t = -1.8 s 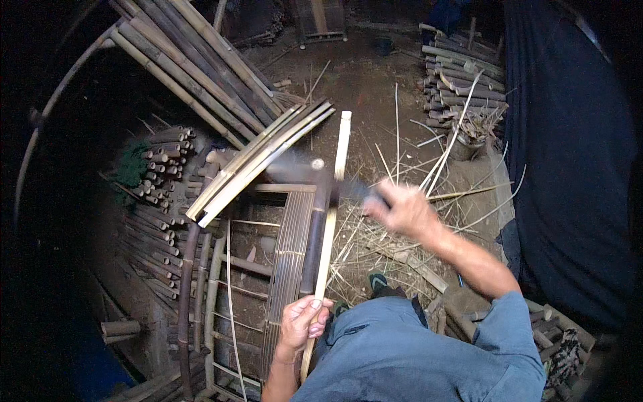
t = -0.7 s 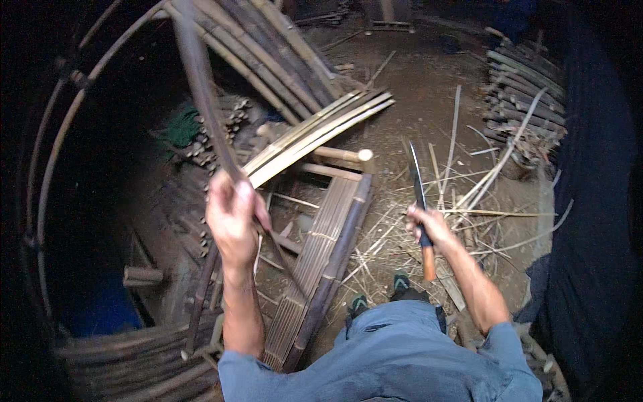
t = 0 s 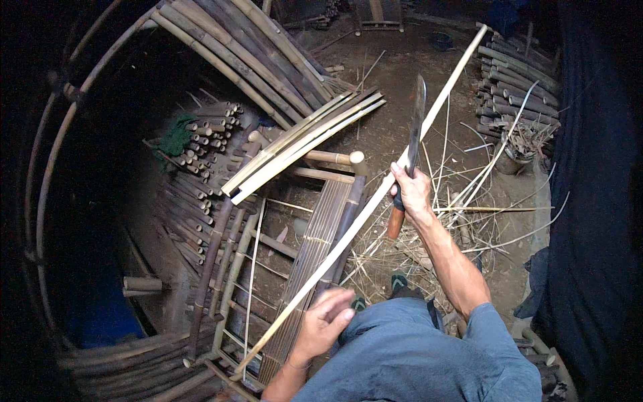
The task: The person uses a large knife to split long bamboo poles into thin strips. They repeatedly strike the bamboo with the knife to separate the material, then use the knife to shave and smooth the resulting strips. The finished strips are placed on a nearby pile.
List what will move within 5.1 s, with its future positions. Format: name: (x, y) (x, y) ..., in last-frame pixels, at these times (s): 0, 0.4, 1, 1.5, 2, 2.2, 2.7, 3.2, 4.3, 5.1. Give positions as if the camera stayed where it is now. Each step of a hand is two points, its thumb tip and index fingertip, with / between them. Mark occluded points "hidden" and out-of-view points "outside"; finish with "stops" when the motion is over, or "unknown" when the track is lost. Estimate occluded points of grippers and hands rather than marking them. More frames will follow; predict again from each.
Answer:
large knife with wooden handle: (413, 151) (352, 193) (392, 136) (462, 65) (331, 256) (370, 165) (457, 82) (337, 181) (507, 70) (460, 101)
long flat bamboo strip: (374, 203) (358, 195) (369, 198) (409, 189) (353, 193) (370, 194) (413, 195) (352, 171) (381, 229) (400, 231)
left hand: (345, 303)/(344, 284) (347, 248)/(353, 243) (324, 306)/(327, 294) (299, 340)/(301, 337) (342, 286)/(342, 256) (345, 321)/(334, 273) (307, 349)/(314, 338) (335, 226)/(349, 227) (304, 351)/(312, 347) (326, 343)/(327, 334)
right hand: (393, 165)/(393, 174) (367, 213)/(388, 201) (403, 164)/(424, 163) (473, 87)/(489, 95) (346, 265)/(369, 246) (388, 196)/(409, 192) (452, 103)/(452, 116) (348, 217)/(368, 197) (497, 92)/(499, 107) (474, 125)/(487, 132)

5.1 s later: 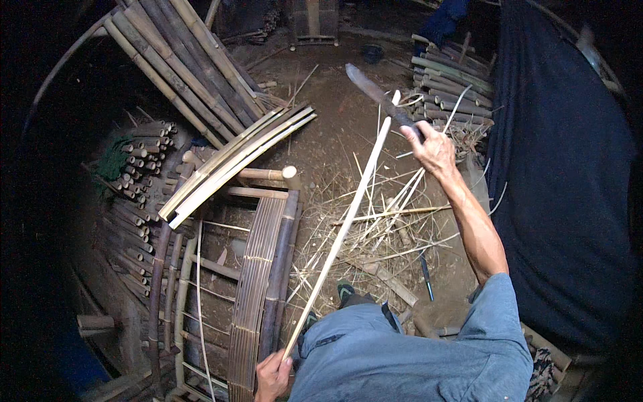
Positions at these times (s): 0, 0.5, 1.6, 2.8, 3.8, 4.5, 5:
large knife with wooden handle: (392, 109) (368, 184) (245, 203) (259, 212) (268, 217) (261, 204) (272, 215)
long flat bamboo strip: (340, 239) (127, 317) (227, 318) (251, 275) (251, 273) (242, 280) (239, 295)
left hand: (288, 360)/(286, 351) (134, 325)/(137, 318) (225, 353)/(231, 353) (226, 307)/(231, 313) (235, 295)/(228, 291) (240, 307)/(233, 306) (210, 300)/(200, 300)
right hand: (405, 129)/(418, 135) (365, 193)/(369, 197) (231, 205)/(244, 203) (270, 224)/(262, 212) (277, 226)/(271, 214) (263, 208)/(269, 206) (273, 221)/(275, 215)

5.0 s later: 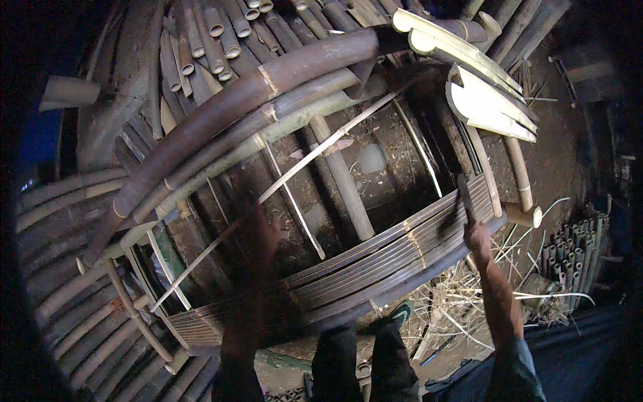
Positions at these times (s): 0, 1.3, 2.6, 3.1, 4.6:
large knife with wooden handle: (470, 213) (574, 383) hidden hidden hidden
long bamboo strip with knobby nodes: (276, 186) (537, 344) (515, 379) (503, 370) (521, 382)
left hand: (276, 217)/(258, 200) outside outside outside unknown
right hand: (466, 223)/(470, 215) (556, 401)/(558, 391) unknown

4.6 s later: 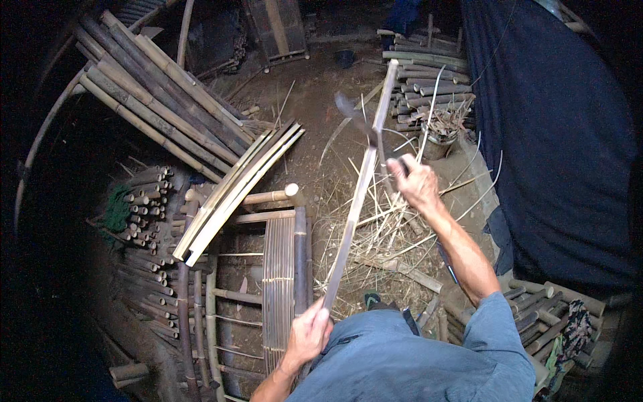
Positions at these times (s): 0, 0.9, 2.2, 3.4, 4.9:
large knife with wooden handle: (376, 140) (428, 123) (322, 262) (342, 186) (323, 216)
long bamboo strip with knobby nodes: (347, 241) (323, 238) (314, 220) (332, 223) (323, 174)
left hand: (325, 312)/(327, 296) (310, 340)/(302, 329) (324, 274)/(327, 271) (327, 298)/(332, 293) (318, 237)/(329, 255)
right hand: (387, 165)/(401, 172) (426, 116)/(421, 136) (339, 271)/(352, 255) (363, 208)/(379, 202) (345, 227)/(359, 201)

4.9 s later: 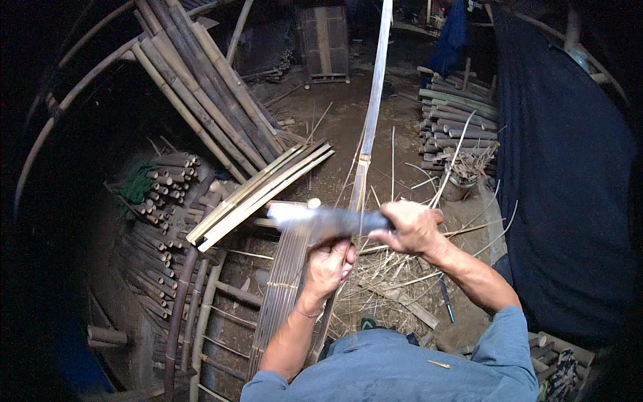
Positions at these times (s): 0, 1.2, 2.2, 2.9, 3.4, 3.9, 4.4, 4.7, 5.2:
large knife with wooden handle: (352, 222) (413, 133) (476, 108) (354, 256) (373, 200) (413, 158) (424, 145) (460, 105) (433, 155)
long bamboo strip with knobby nodes: (360, 186) (377, 225) (344, 230) (339, 228) (350, 241) (367, 232) (372, 237) (371, 252) (367, 242)
left hand: (344, 239)/(350, 257) (310, 349)/(315, 342) (300, 336)/(278, 315) (328, 280)/(327, 274) (328, 305)/(325, 296) (304, 347)/(302, 346) (295, 360)/(292, 362) (280, 377)/(276, 384) (304, 367)/(301, 378)
right hand: (369, 235)/(384, 215) (428, 157)/(435, 157) (481, 120)/(494, 136) (363, 269)/(380, 253) (380, 213)/(398, 211) (421, 174)/(437, 176) (435, 159)/(448, 158) (467, 112)/(481, 117) (419, 161)/(418, 167)

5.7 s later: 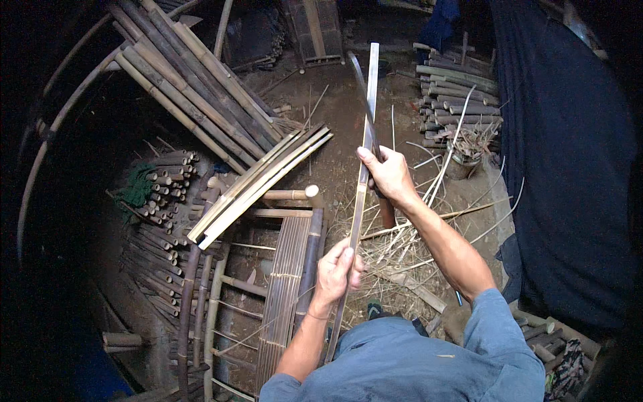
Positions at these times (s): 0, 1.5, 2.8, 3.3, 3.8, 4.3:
large knife with wooden handle: (373, 136) (384, 143) (431, 353) (438, 345) (474, 377) (460, 392)
long bamboo strip with knobby nodes: (358, 216) (364, 250) (248, 254) (320, 301) (441, 387) (448, 398)
left hand: (348, 251)/(353, 236) (339, 322)/(352, 314) (161, 266)/(150, 229) (237, 287)/(215, 228) (436, 391)/(435, 396) (440, 395)/(452, 401)
right hand: (361, 151)/(367, 161) (398, 169)/(410, 178) (425, 351)/(423, 358) (428, 361)/(437, 346) outside outside

